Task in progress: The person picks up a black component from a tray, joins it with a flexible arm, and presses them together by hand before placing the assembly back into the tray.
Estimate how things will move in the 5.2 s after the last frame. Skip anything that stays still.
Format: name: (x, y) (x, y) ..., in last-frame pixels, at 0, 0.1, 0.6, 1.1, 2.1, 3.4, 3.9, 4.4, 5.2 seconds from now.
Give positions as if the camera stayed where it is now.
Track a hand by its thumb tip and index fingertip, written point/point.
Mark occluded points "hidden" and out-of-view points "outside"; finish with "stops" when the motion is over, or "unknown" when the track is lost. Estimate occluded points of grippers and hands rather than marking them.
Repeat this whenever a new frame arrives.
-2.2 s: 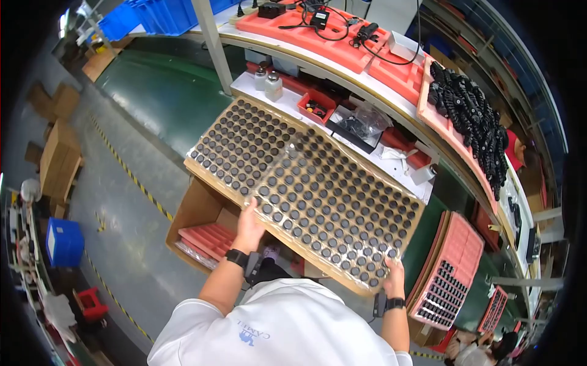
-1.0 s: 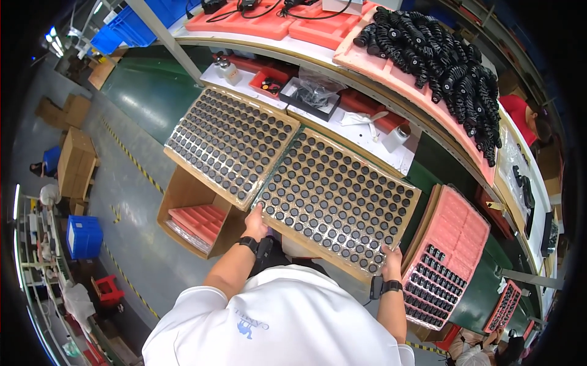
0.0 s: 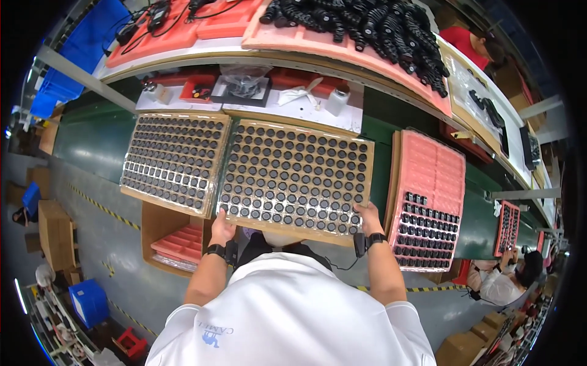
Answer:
black ribbed flexible arm (stack of plates): hidden hidden hidden hidden hidden hidden (429, 41) (414, 25) (440, 35)
left hand: (222, 208)/(228, 206) (225, 207)/(231, 208) (229, 210)/(234, 216) (223, 204)/(228, 208) (229, 211)/(233, 219) (226, 200)/(227, 210) (199, 181)/(204, 186) (206, 188)/(211, 192) (209, 187)/(214, 192)
right hand: (354, 206)/(356, 200) (357, 206)/(360, 200) (357, 203)/(364, 199) (353, 201)/(360, 194) (356, 205)/(362, 200) (407, 110)/(421, 99) (424, 43)/(432, 32) (408, 30)/(417, 21) (443, 26)/(441, 21)

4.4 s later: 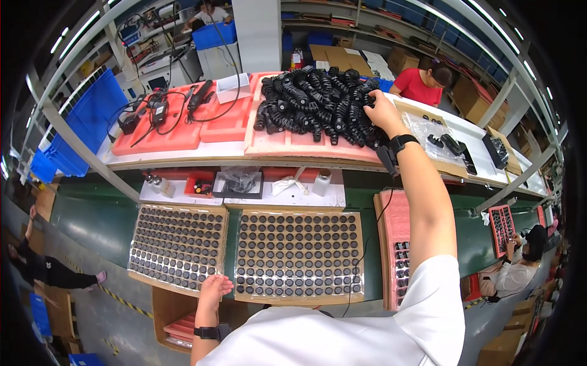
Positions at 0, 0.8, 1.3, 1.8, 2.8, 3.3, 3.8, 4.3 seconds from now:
black ribbed flexible arm (stack of plates): (371, 101) (392, 102) (397, 112) (386, 110) (316, 245) (292, 271) (287, 281) (274, 276)
left hand: (220, 275)/(225, 279) (223, 275)/(228, 279) (226, 274)/(231, 278) (228, 275)/(232, 279) (260, 266)/(263, 261) (279, 287)/(278, 268) (282, 278)/(278, 262) (276, 265)/(279, 261)
right hand: (366, 107)/(372, 95) (393, 93)/(391, 87) (404, 96)/(399, 97) (394, 99)/(388, 101) (312, 249)/(308, 238) (292, 277)/(289, 267) (290, 261)/(273, 270) (283, 285)/(272, 287)

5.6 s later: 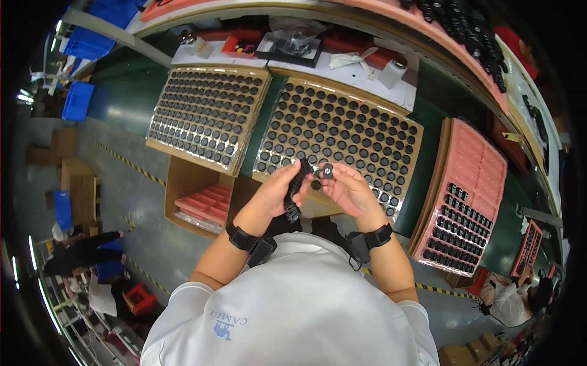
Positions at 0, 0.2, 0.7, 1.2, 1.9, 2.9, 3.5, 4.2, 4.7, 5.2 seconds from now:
black ribbed flexible arm (stack of plates): (294, 190) (251, 182) (203, 168) (216, 168) (209, 170) (240, 176) (245, 171) (241, 171) (240, 170) (226, 172)
black round cap: hidden hidden (259, 166) (259, 166) (259, 167) (257, 180) (263, 179) (259, 178) (260, 173) (259, 161)
black oval plate with metal center: (326, 171) (318, 173) (290, 177) (283, 176) (265, 166) (282, 179) (279, 179) (269, 179) (269, 174) (266, 161)
left hand: (294, 161)/(308, 177) (244, 161)/(264, 165) (198, 157)/(210, 157) (220, 161)/(227, 166) (217, 168)/(220, 164) (250, 180)/(267, 172) (258, 183)/(268, 169) (256, 184)/(264, 169) (253, 179)/(262, 166) (228, 157)/(244, 163)
right hand: (335, 170)/(325, 167) (319, 176)/(315, 173) (290, 183)/(293, 180) (282, 181)/(285, 176) (263, 167)/(266, 165) (289, 177)/(280, 169) (275, 174)/(273, 167) (271, 173)/(268, 167) (264, 183)/(269, 168) (263, 169)/(266, 160)

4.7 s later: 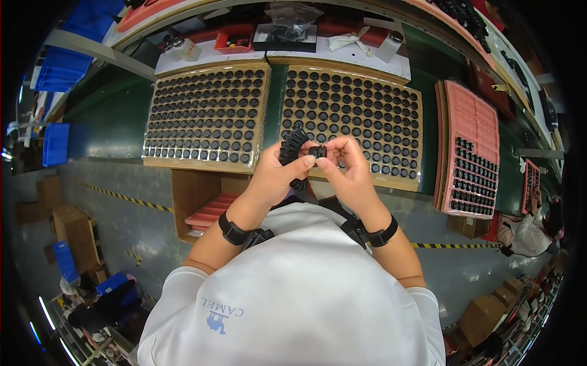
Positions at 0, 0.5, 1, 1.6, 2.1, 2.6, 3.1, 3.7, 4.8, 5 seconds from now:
black ribbed flexible arm (stack of plates): (290, 155) (266, 163) (239, 183) (257, 178) (245, 183) (265, 159) (276, 151) (284, 153) (277, 154) (276, 154)
black round cap: (316, 152) (299, 146) (287, 158) stops
black round cap: hidden hidden hidden hidden (297, 158) (292, 159) (300, 155) (309, 157) (302, 155) (301, 156)
black oval plate with metal center: (324, 152) (304, 144) hidden hidden hidden hidden hidden hidden hidden hidden
black oval plate with metal center: hidden hidden hidden (275, 159) (284, 158) (297, 158) (307, 154) (320, 153) (319, 153) (308, 155)
left hand: (310, 160)/(312, 146) (266, 146)/(281, 150) (234, 163)/(249, 177) (257, 157)/(268, 172) (246, 161)/(257, 174) (284, 167)/(283, 152) (295, 164)/(297, 147) (305, 166)/(309, 146) (299, 164)/(300, 145) (297, 165)/(299, 146)
right hand: (322, 161)/(322, 146) (303, 153)/(303, 144) (286, 161)/(290, 153) (276, 158)/(274, 158) (300, 159)/(301, 153) (297, 158)/(295, 153) (310, 159)/(307, 147) (328, 156)/(323, 143) (317, 150)/(312, 143) (312, 152)/(307, 145)

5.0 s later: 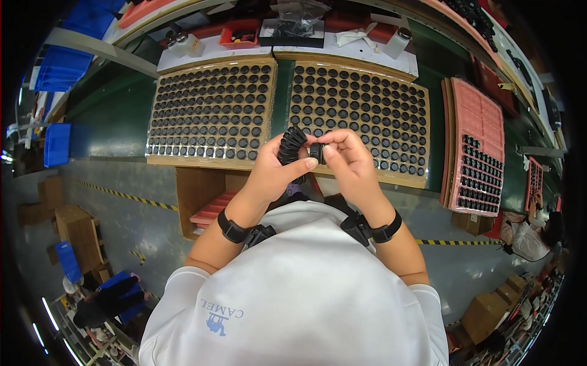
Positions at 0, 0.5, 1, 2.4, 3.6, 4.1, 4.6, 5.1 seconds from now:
black ribbed flexible arm (stack of plates): (290, 151) (290, 152) (286, 154) (278, 172) (298, 159) (303, 157) stops
black round cap: hidden hidden hidden (316, 156) (323, 158) (330, 158) stops
black oval plate with metal center: hidden hidden hidden hidden (331, 157) (347, 155) stops
left hand: (312, 162)/(313, 143) (313, 163)/(312, 143) (301, 150)/(305, 144) (280, 152)/(288, 168) (321, 170)/(321, 147) (329, 172)/(326, 146) stops
right hand: (328, 149)/(322, 142) (329, 151)/(326, 141) (315, 160)/(314, 146) (315, 151)/(316, 148) (335, 161)/(332, 151) (356, 156)/(348, 143) (348, 149)/(342, 141) (348, 148)/(341, 141)

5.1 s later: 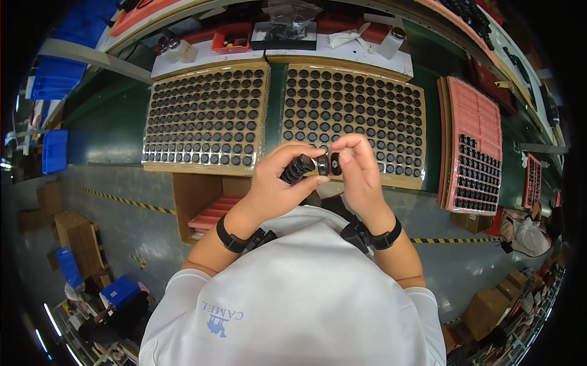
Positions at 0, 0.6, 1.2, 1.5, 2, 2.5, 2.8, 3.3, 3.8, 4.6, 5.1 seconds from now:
black ribbed flexible arm (stack of plates): (296, 169) (293, 170) (279, 155) (273, 177) (280, 179) (284, 180) (276, 177) (296, 166) (288, 159) (291, 169) (292, 173)
black round cap: (323, 165) (320, 166) (322, 147) (312, 160) (311, 160) (311, 161) (311, 161) hidden hidden hidden hidden
black oval plate with metal center: hidden hidden hidden hidden hidden hidden hidden (324, 161) (340, 160) (342, 165) (331, 168)
left hand: (321, 180)/(319, 152) (319, 182)/(315, 154) (291, 155)/(299, 155) (271, 157)/(284, 177) (282, 159)/(289, 179) (289, 159)/(295, 179) (279, 157)/(286, 173) (314, 172)/(318, 149) (316, 174)/(315, 148) (319, 180)/(315, 154) (323, 184)/(317, 156)
right hand: (339, 155)/(332, 148) (337, 164)/(333, 151) (325, 156)/(326, 144) (314, 163)/(319, 158) (303, 166)/(305, 160) (322, 160)/(323, 156) (325, 162)/(328, 156) (325, 161)/(322, 152) (348, 155)/(333, 149) (342, 158)/(337, 145) (339, 163)/(330, 149)

